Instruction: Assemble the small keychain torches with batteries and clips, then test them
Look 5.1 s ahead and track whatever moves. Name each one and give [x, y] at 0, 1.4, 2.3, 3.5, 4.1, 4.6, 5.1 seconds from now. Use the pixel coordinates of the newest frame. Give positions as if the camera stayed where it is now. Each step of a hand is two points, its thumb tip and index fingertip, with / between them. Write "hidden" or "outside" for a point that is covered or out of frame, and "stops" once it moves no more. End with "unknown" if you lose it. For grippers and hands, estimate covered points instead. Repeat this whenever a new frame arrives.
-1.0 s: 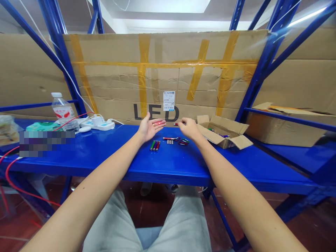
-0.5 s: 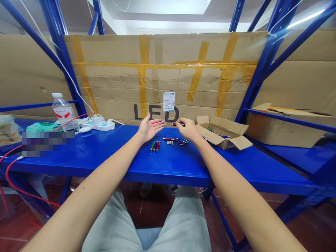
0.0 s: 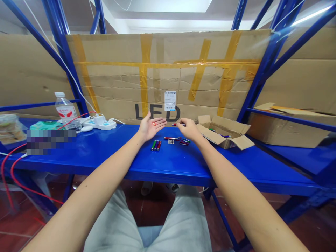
red keychain torch: [175, 125] [170, 128] [172, 132] [172, 137] stops
left hand: [150, 111]/[163, 116] [167, 128]/[167, 128] [166, 132]/[168, 131] [168, 138]/[167, 138] [162, 134]/[163, 135] [159, 140]/[161, 142] [158, 140]/[161, 142]
right hand: [177, 123]/[177, 127] [174, 130]/[172, 125] [178, 133]/[177, 133] [177, 139]/[174, 137] [178, 133]/[174, 134] [168, 143]/[159, 144] [162, 145]/[164, 147]

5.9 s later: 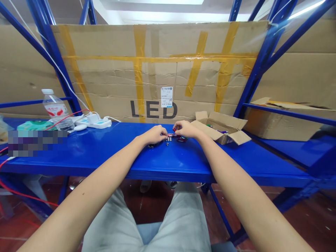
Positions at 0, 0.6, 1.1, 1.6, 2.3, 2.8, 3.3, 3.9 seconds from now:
left hand: [168, 138]/[169, 139] [163, 141]/[167, 141] [162, 138]/[165, 138] [161, 141]/[163, 141] [168, 133]/[172, 134] [166, 142]/[166, 143] [164, 142]/[166, 143] [171, 132]/[173, 134]
right hand: [177, 133]/[174, 131] [176, 133]/[174, 131] [174, 135]/[174, 132] [172, 139]/[174, 134] [171, 138]/[172, 138] stops

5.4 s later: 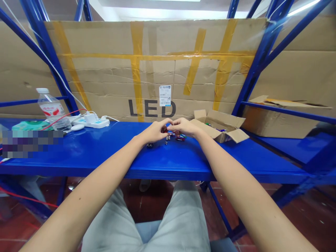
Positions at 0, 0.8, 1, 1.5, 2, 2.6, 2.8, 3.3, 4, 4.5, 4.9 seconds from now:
red keychain torch: [169, 127] [161, 124] [164, 123] [165, 125] [167, 125] [166, 126] [167, 127] [167, 126] [162, 122] stops
torch end cap with clip: hidden hidden hidden hidden hidden hidden hidden [179, 139] [178, 139] [171, 128] [168, 126]
left hand: [168, 134]/[173, 126] [163, 126]/[166, 123] [164, 127]/[168, 122] [167, 129]/[166, 129] [167, 122]/[168, 129] [168, 125]/[167, 128] [167, 125]/[167, 130] [168, 126]/[168, 129] [162, 122]/[163, 124] [165, 129]/[167, 128] [166, 125]/[165, 128]
right hand: [167, 130]/[170, 131] [170, 130]/[172, 131] [169, 121]/[172, 122] [167, 123]/[171, 125] [167, 123]/[172, 124] [167, 126]/[172, 127] [169, 126]/[172, 127] [170, 127]/[173, 127] [181, 141]/[179, 141] [169, 128]/[171, 130] [167, 128]/[167, 126]

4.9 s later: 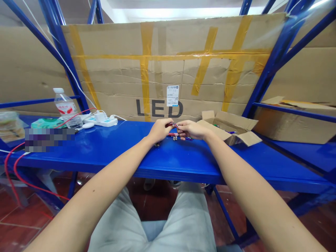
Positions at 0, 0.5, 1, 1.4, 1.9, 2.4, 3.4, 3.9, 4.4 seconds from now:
left hand: [174, 125]/[173, 128] [174, 127]/[173, 123] [174, 123]/[173, 124] [173, 122]/[171, 124] [172, 119]/[170, 126] [159, 107]/[170, 118] [156, 108]/[172, 113] stops
right hand: [175, 128]/[175, 127] [176, 125]/[176, 124] [174, 122]/[175, 122] [180, 123]/[177, 123] [174, 127]/[172, 130] [177, 124]/[176, 129] stops

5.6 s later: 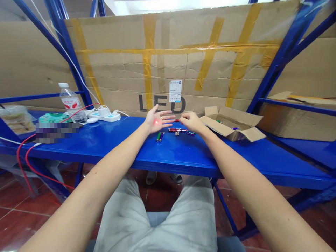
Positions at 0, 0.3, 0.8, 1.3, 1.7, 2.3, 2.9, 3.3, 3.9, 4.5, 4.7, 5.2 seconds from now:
red keychain torch: [177, 120] [177, 119] [177, 119] [177, 118] [178, 118] [179, 123] [176, 128] [176, 128] [177, 128] hidden hidden hidden
left hand: [158, 104]/[172, 111] [158, 104]/[172, 111] [158, 104]/[173, 111] [173, 114]/[175, 114] [176, 119]/[177, 119] [173, 120]/[174, 121] [172, 126]/[172, 127] [172, 127]/[172, 129] [172, 131]/[175, 128] [162, 129]/[163, 130] stops
right hand: [180, 119]/[183, 124] [180, 118]/[183, 124] [180, 119]/[183, 124] [178, 118]/[181, 122] [181, 121]/[180, 118] [183, 125]/[182, 124] [183, 126]/[181, 127] [183, 129]/[181, 129] [187, 126]/[181, 127] [173, 128]/[168, 130] [168, 132]/[162, 134] [164, 135]/[163, 137]

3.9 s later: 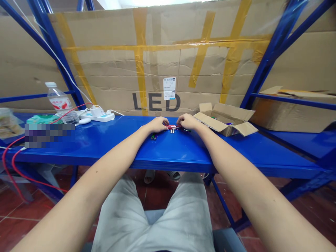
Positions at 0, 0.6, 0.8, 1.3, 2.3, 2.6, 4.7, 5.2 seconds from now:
purple torch body: [155, 137] [155, 137] [156, 135] [158, 137] [182, 117] [183, 116] [179, 131] [180, 130]
left hand: [167, 129]/[170, 126] [157, 127]/[158, 129] [156, 128]/[157, 130] [156, 129]/[158, 131] [173, 130]/[173, 131] [171, 131]/[172, 133] unknown
right hand: [182, 124]/[176, 125] [168, 126]/[163, 128] [163, 130]/[157, 132] [158, 133]/[158, 136] [183, 121]/[183, 119] [183, 121]/[182, 119] [177, 128]/[180, 125] [178, 128]/[180, 124]

